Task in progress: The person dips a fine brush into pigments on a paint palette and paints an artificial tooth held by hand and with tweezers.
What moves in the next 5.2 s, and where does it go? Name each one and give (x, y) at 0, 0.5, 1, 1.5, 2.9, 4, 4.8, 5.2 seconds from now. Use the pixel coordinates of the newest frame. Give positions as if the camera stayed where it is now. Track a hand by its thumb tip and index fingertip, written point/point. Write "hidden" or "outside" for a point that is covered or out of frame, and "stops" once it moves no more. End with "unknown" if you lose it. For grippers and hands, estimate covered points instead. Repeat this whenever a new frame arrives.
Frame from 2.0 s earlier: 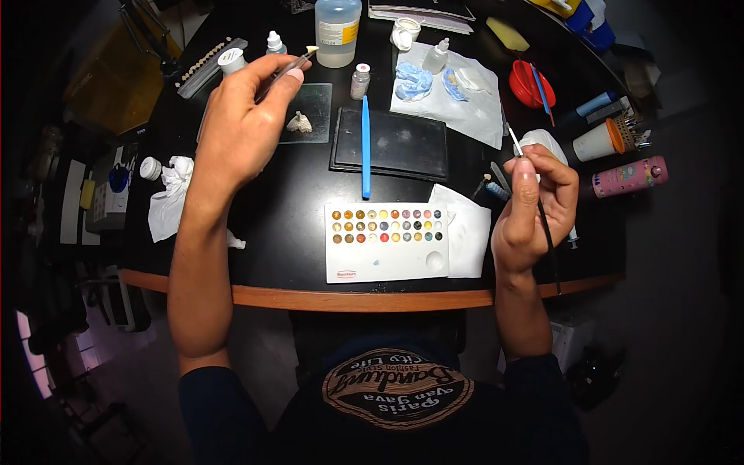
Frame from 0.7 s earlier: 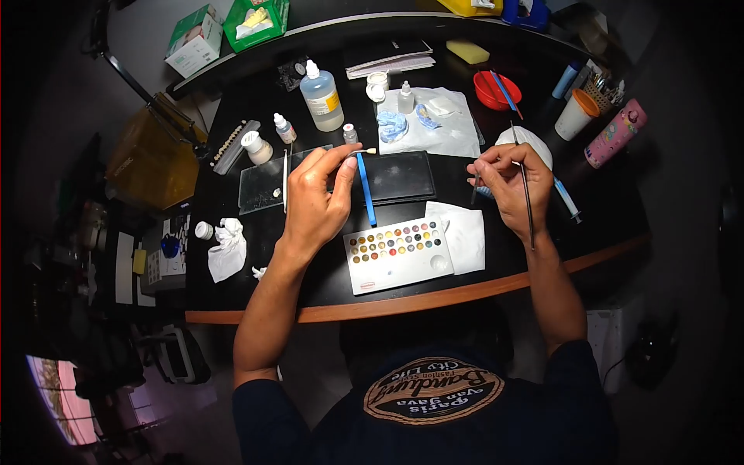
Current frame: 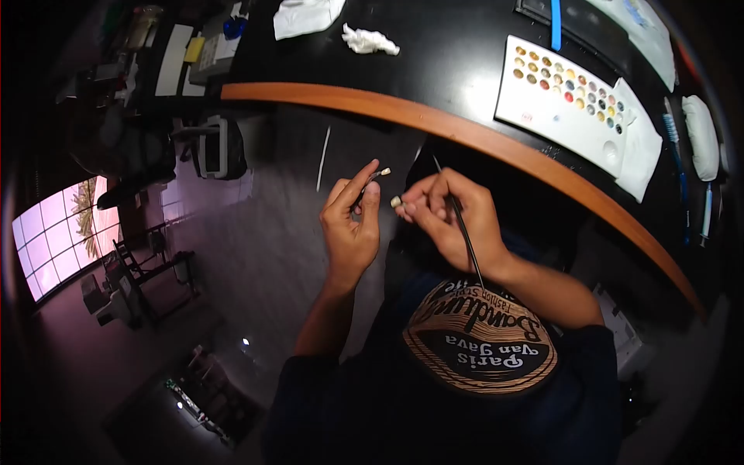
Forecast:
fine black paintbrush: (463, 227) (452, 209) (451, 211) (451, 214) (685, 164) (673, 216) (661, 219) (690, 210)
metal locking tweezers: (364, 188) (369, 193) (373, 194) (373, 195) hidden outside outside hidden
artificial tooth crown: (386, 171) (387, 175) (390, 177) (391, 178) hidden (623, 8) (626, 14) hidden
tooth shade guide tab: (398, 202) (397, 182) (396, 184) (397, 185) hidden (658, 130) stops
left hand: (376, 184)/(375, 161) (380, 189)/(380, 172) stops
right hand: (413, 204)/(432, 210) (407, 186)/(424, 191) (406, 188)/(423, 194) (407, 188)/(423, 194) (661, 126)/(671, 133) (653, 180)/(654, 174) (632, 181)/(635, 179) (666, 171)/(669, 167)

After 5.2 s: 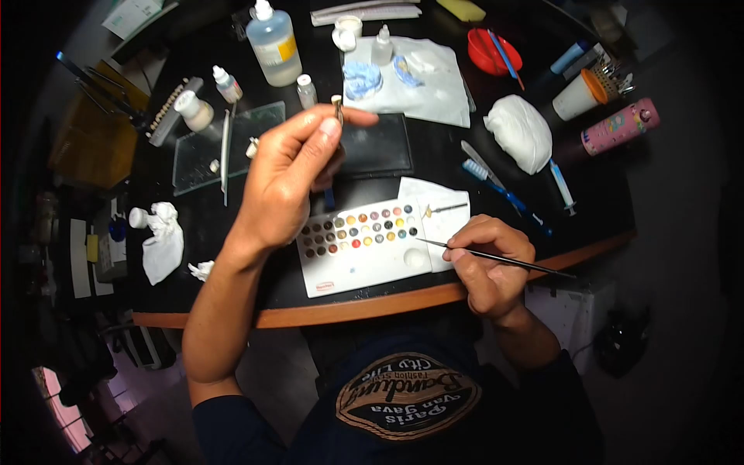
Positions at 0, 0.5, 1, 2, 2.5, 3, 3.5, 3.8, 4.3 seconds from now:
fine black paintbrush: (498, 258) (461, 189) (448, 188) (442, 189) (441, 194) (436, 195) (442, 202) (495, 215) (485, 275)
metal locking tweezers: (337, 117) (358, 170) (360, 172) (360, 172) (357, 173) (357, 175) (356, 174) (345, 166) (335, 157)
artificial tooth crown: (337, 100) (357, 113) (361, 115) (361, 115) (359, 115) (357, 115) (358, 115) (352, 116) (344, 109)
left hand: (335, 124)/(370, 124) (349, 133)/(398, 150) (352, 136)/(399, 154) (349, 138)/(396, 152) (347, 138)/(395, 154) (346, 139)/(392, 156) (345, 138)/(396, 160) (333, 136)/(409, 163) (323, 132)/(402, 157)
right hand: (455, 250)/(456, 245) (403, 154)/(413, 148) (397, 154)/(405, 148) (400, 151)/(397, 147) (397, 156)/(396, 152) (396, 158)/(391, 149) (404, 166)/(399, 159) (456, 191)/(472, 186) (454, 258)/(459, 259)

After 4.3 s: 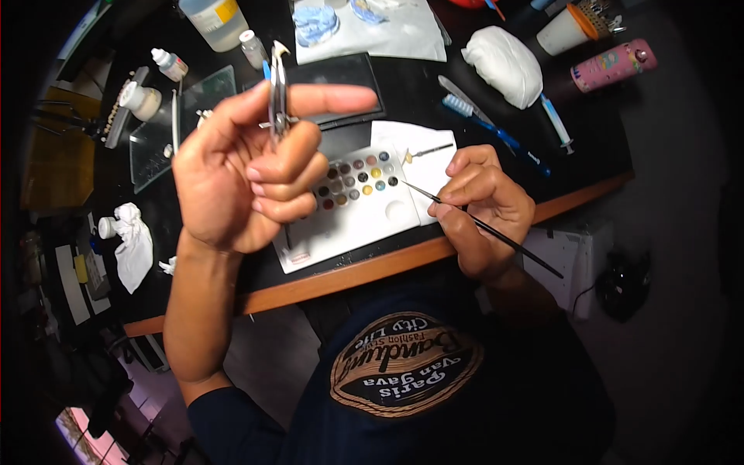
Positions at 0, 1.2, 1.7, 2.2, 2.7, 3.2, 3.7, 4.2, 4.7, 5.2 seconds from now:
fine black paintbrush: (484, 227) (433, 177) (408, 170) (406, 168) (407, 168) (410, 177) (414, 161) (414, 166) (436, 140) (486, 238)
metal locking tweezers: (278, 107) (302, 127) (301, 126) (303, 126) (304, 125) (304, 127) (307, 127) (306, 128) (304, 127) (293, 115)
artificial tooth crown: (280, 49) (303, 64) (303, 63) (304, 63) (304, 64) (306, 63) (307, 64) (307, 65) (310, 65) (299, 53)
left hand: (258, 81)/(363, 94) (270, 101)/(377, 111) (272, 102)/(344, 119) (275, 101)/(340, 123) (272, 101)/(336, 124) (272, 99)/(347, 118) (274, 102)/(343, 121) (274, 104)/(346, 121) (278, 97)/(377, 115) (281, 81)/(350, 94)
right hand: (444, 209)/(450, 210) (380, 136)/(398, 123) (342, 126)/(353, 112) (346, 122)/(351, 109) (347, 119)/(352, 107) (348, 126)/(353, 112) (353, 118)/(356, 102) (357, 124)/(357, 107) (363, 110)/(375, 98) (440, 220)/(446, 222)

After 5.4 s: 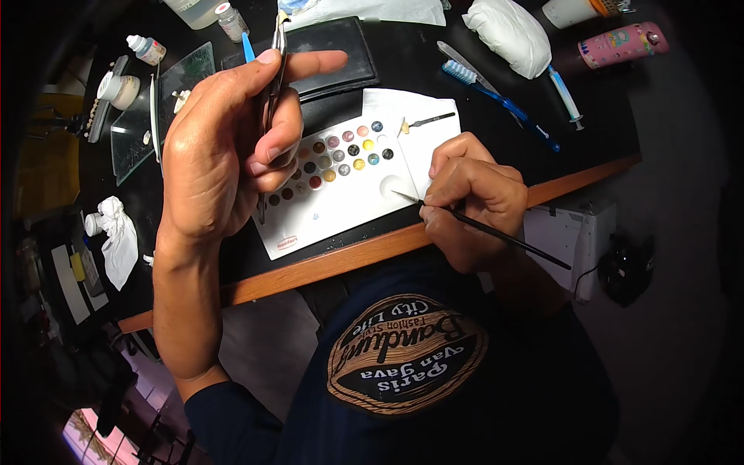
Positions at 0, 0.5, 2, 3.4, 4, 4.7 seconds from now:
fine black paintbrush: (482, 228) (479, 227) (453, 128) (448, 130) (448, 134) (450, 127)
metal locking tweezers: (274, 85) (279, 87) (297, 98) stops
artificial tooth crown: (284, 15) (291, 16) (317, 31) stops
left hand: (261, 44)/(327, 59) (264, 44)/(331, 63) (276, 63)/(364, 97) stops
right hand: (430, 210)/(438, 209) (429, 210)/(436, 212) (382, 82)/(387, 74) (370, 84)/(382, 81) (372, 87)/(385, 84) (379, 87)/(396, 78)

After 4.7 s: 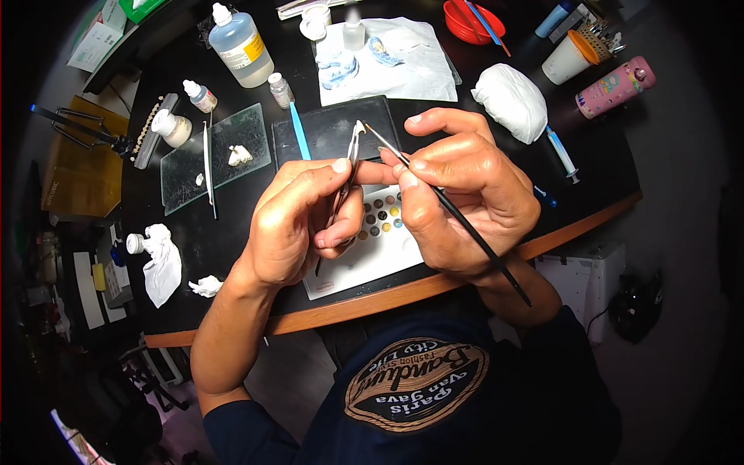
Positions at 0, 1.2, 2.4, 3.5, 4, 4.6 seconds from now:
fine black paintbrush: (451, 208) (468, 210) (472, 203) (474, 223) (474, 225) (493, 235)
metal locking tweezers: (345, 177) (350, 172) (359, 163) stops
artificial tooth crown: (359, 127) (360, 132) (373, 136) (382, 147) stops
left hand: (334, 151)/(395, 176) (333, 161)/(399, 196) (376, 172)/(397, 166) (378, 173)/(387, 149) (378, 173)/(387, 150) (374, 172)/(382, 144)
right hand: (406, 179)/(417, 176) (421, 186)/(436, 178) (427, 180)/(440, 164) (440, 196)/(451, 186) (433, 199)/(452, 190) (463, 214)/(475, 203)

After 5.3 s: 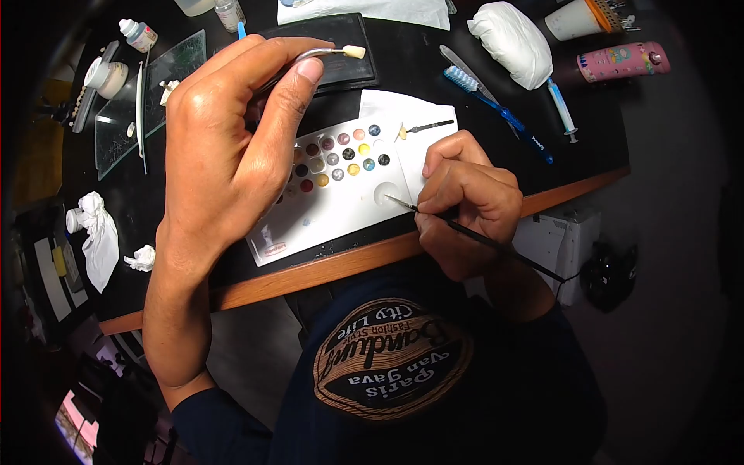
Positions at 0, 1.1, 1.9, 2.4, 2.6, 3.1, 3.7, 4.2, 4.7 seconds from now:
fine black paintbrush: (477, 237) (482, 236) (481, 236) (532, 201) (499, 202) (481, 216) (483, 205) (487, 203) (488, 201)
metal locking tweezers: (305, 56) (312, 68) (319, 72) (330, 97) (316, 102) (322, 105) (320, 99) stops
artificial tooth crown: (355, 51) (365, 66) (367, 73) (356, 112) (340, 119) (344, 123) (341, 114) stops
left hand: (308, 68)/(320, 51) (319, 79)/(328, 65) (319, 82)/(337, 59) (316, 110)/(358, 75) (306, 115)/(345, 85) (307, 117)/(344, 87) (301, 115)/(339, 76) (303, 115)/(342, 74) (304, 111)/(344, 72)
right hand: (429, 214)/(436, 217) (433, 217)/(442, 220) (434, 214)/(444, 218) (472, 165)/(498, 164) (455, 170)/(470, 168) (425, 175)/(443, 180) (420, 168)/(443, 169) (428, 168)/(447, 165) (427, 167)/(445, 161)

